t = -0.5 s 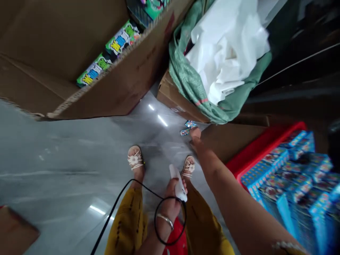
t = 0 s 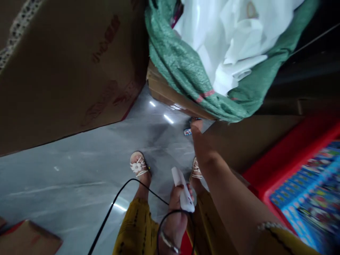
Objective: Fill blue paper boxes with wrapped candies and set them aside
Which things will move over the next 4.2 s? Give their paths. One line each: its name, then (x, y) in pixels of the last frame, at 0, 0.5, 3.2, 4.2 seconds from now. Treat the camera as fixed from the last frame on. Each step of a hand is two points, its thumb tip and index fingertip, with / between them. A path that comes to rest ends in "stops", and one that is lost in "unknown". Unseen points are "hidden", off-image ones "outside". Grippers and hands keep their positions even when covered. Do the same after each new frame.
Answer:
pair of small blue candy boxes: (189, 130) (189, 130) (276, 205) outside
right hand: (189, 116)/(192, 117) (279, 210)/(303, 190) (283, 217)/(289, 184) outside

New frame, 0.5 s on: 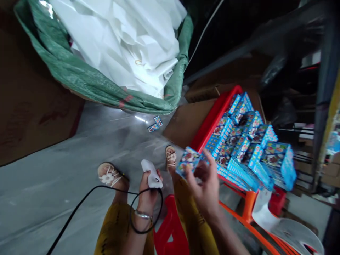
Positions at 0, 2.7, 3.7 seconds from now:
pair of small blue candy boxes: (155, 125) (186, 167) (230, 124)
white device with black cable: (151, 174) (150, 173) (141, 177)
left hand: (152, 171)/(154, 170) (148, 169)/(149, 167) (142, 174)/(143, 170)
right hand: (188, 169)/(202, 152) (180, 173)/(188, 152) (223, 126)/(238, 121)

